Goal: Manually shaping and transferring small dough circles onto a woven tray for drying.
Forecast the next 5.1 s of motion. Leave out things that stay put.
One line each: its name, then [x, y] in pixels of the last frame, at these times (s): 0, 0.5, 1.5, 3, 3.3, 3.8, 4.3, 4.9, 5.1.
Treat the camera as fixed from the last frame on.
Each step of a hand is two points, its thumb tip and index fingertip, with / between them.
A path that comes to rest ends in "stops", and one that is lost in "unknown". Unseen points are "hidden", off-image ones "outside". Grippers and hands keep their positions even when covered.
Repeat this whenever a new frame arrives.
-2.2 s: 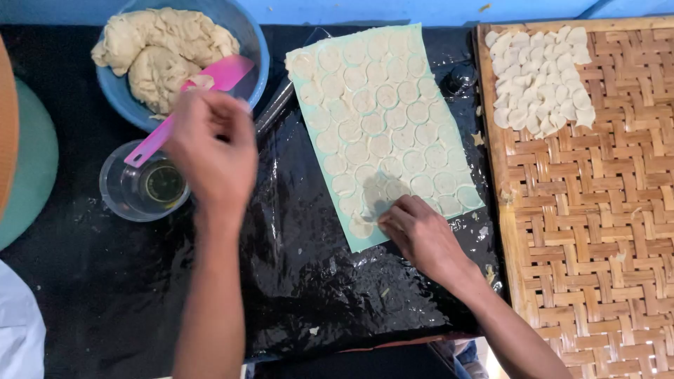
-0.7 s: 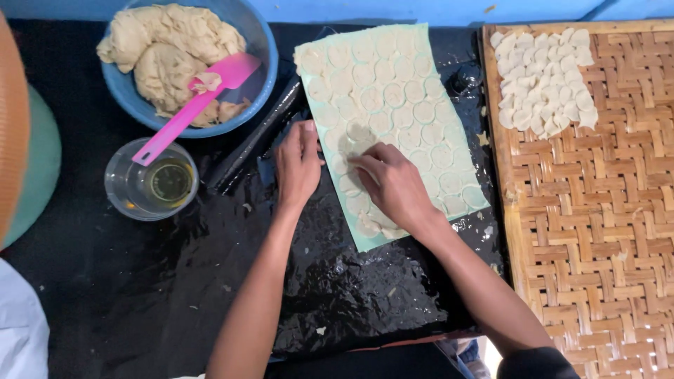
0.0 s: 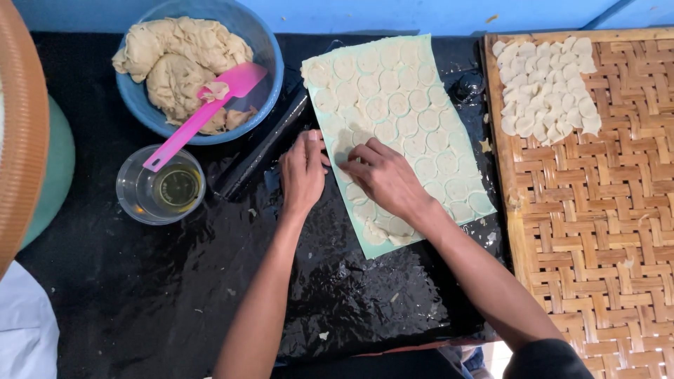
small dough circle: hidden [347, 174] [349, 145] [516, 154] [517, 152] [516, 158] [512, 154] [506, 149] [506, 149]
left hand: [314, 134]/[325, 135] [316, 134]/[326, 135] [350, 156]/[339, 148] [333, 148]/[339, 128] stops
right hand: [350, 175]/[343, 164] [346, 174]/[349, 168] [353, 133]/[353, 131] [517, 157]/[521, 142] [518, 156]/[520, 147] [537, 153]/[544, 132] [513, 156]/[514, 145] [526, 145]/[526, 129] [458, 128]/[458, 129]

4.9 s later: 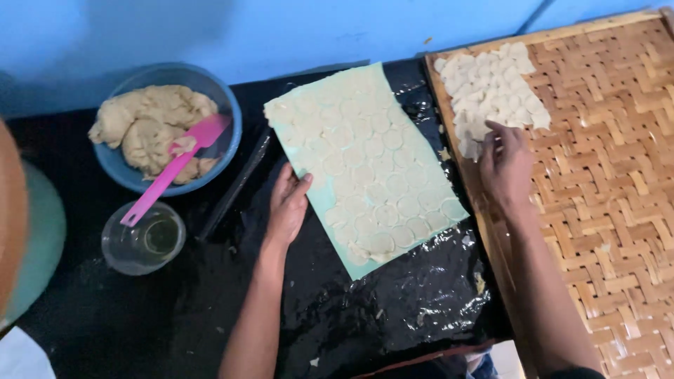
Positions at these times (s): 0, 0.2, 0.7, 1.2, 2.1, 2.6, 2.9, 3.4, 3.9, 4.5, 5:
pink plastic spatula: [177, 164] [177, 164] [181, 168] [230, 123] [373, 162] [370, 181] [370, 171] [374, 182] [371, 185] [379, 183] [366, 188]
small dough circle: [335, 166] [335, 166] [335, 166] [335, 166] [335, 166] [335, 166] [335, 166] [335, 166] [335, 166] [335, 166] [319, 169]
left hand: [309, 176]/[308, 160] [312, 174]/[312, 159] [316, 173]/[312, 158] [319, 173]/[316, 152] [292, 155]/[312, 142] [292, 157]/[312, 143] [293, 157]/[312, 143] [298, 160]/[315, 145] [302, 160]/[316, 144] [290, 154]/[314, 141] [294, 155]/[316, 141]
right hand: [482, 140]/[479, 126] [414, 136]/[413, 137] [174, 174]/[166, 164] [234, 95]/[243, 100] [391, 191]/[388, 165] [389, 203]/[383, 180] [391, 192]/[384, 170] [389, 203]/[388, 184] [385, 205]/[383, 188] [391, 202]/[391, 186] [381, 206]/[376, 202]

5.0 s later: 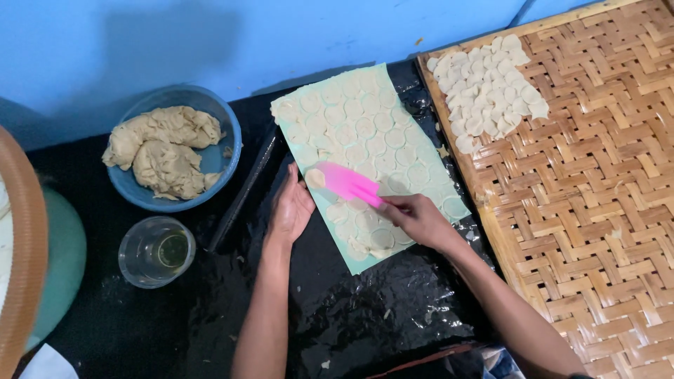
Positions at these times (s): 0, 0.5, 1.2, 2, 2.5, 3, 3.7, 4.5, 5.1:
mint green board with cut dough: [369, 165] [357, 164] [403, 188] [403, 183] [408, 182] [407, 182] [408, 184] stops
pink plastic spatula: [365, 193] [458, 188] [530, 185] [442, 193] [412, 181] [412, 178] [404, 177] [520, 185] [537, 183]
small dough circle: [316, 178] [410, 152] [490, 145] [484, 142] [484, 142] [484, 142] [484, 142] hidden hidden
small dough circle: [306, 156] [306, 156] [306, 156] [306, 156] [306, 156] [306, 156] [357, 149] [493, 143] [500, 143]
left hand: [289, 167]/[311, 150] [296, 176]/[305, 164] [343, 167]/[350, 156] [327, 161]/[356, 153] stops
right hand: [382, 210]/[377, 206] [471, 216]/[464, 204] [534, 202]/[540, 193] [456, 221]/[456, 200] [426, 209]/[425, 183] [421, 204]/[423, 182] [416, 197]/[414, 178] [526, 208]/[530, 198] [538, 212]/[550, 189]

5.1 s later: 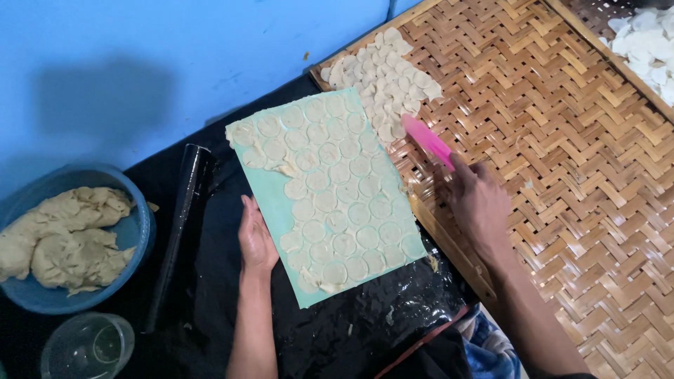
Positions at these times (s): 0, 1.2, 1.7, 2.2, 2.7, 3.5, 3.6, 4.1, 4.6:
pink plastic spatula: [442, 154] [314, 166] [306, 171] [355, 165] [449, 154] [370, 167] [333, 164] [307, 149] [304, 149]
small dough circle: [253, 158] [253, 158] [249, 159] [300, 144] [409, 124] [405, 131] stops
left hand: [242, 197]/[272, 180] [248, 196]/[277, 179] [247, 196]/[276, 181] [247, 199]/[277, 183] [243, 199]/[275, 182] [245, 199]/[275, 183] [244, 198]/[274, 181] [253, 198]/[281, 182] [261, 199]/[271, 186]
right hand: [451, 180]/[455, 156] [327, 183]/[323, 164] [326, 187]/[319, 173] [374, 186]/[366, 171] [459, 172]/[459, 161] [384, 185]/[384, 166] [350, 186]/[347, 166] [324, 169]/[320, 148] [322, 168]/[315, 150]

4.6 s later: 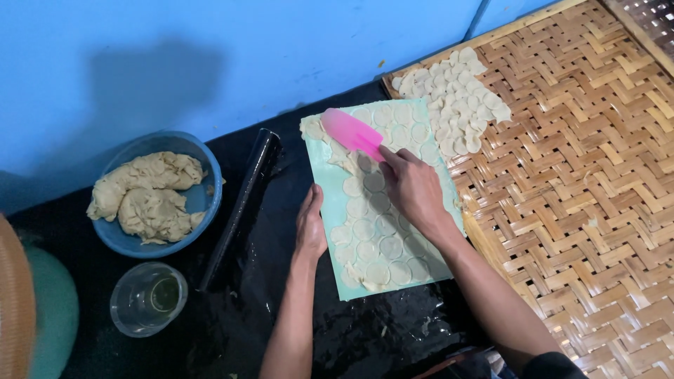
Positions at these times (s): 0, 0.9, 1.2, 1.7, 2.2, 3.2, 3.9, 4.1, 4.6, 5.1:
pink plastic spatula: [370, 145] [373, 149] [369, 151] [364, 152] [367, 153] [268, 130] [468, 123] [497, 122] [494, 114] [408, 161]
small dough circle: [315, 128] [315, 128] [314, 127] [313, 127] [303, 123] hidden hidden [491, 148] [491, 145] [491, 143]
right hand: [384, 167]/[380, 149] [383, 168]/[382, 151] [381, 169]/[380, 153] [376, 169]/[376, 153] [380, 175]/[376, 162] [304, 135]/[293, 120] [466, 153]/[469, 148] [488, 149]/[490, 141] [490, 138]/[500, 132] [417, 177]/[421, 168]

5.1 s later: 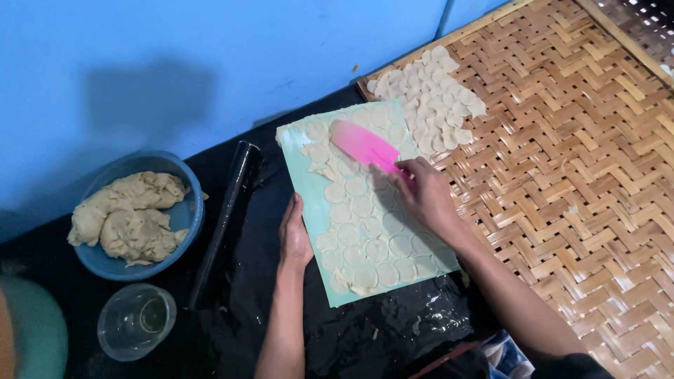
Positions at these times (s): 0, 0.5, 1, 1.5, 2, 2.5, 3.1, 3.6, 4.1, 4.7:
mint green board with cut dough: [369, 201] [367, 200] [367, 201] [368, 202] [368, 201] [357, 205] [346, 204] [389, 218] [389, 227] [391, 227]
pink plastic spatula: [385, 161] [373, 153] [368, 144] [368, 147] [381, 161] [497, 164] [500, 156] [520, 207] [437, 193] [431, 188]
small dough circle: [317, 131] [317, 131] [317, 131] [316, 131] [330, 137] [466, 128] [474, 127] hidden hidden hidden
left hand: [295, 195]/[310, 183] [296, 195]/[309, 183] [296, 195]/[309, 182] [297, 195]/[309, 182] [296, 195]/[309, 183] [294, 198]/[305, 185] [285, 195]/[296, 185] [328, 194]/[341, 182] [322, 194]/[339, 181] [328, 195]/[341, 181]
right hand: [395, 176]/[399, 167] [379, 171]/[384, 159] [376, 162]/[380, 151] [375, 164]/[379, 154] [393, 178]/[392, 175] [499, 179]/[504, 174] [503, 178]/[509, 162] [515, 230]/[525, 218] [441, 215]/[447, 201] [435, 215]/[441, 198]

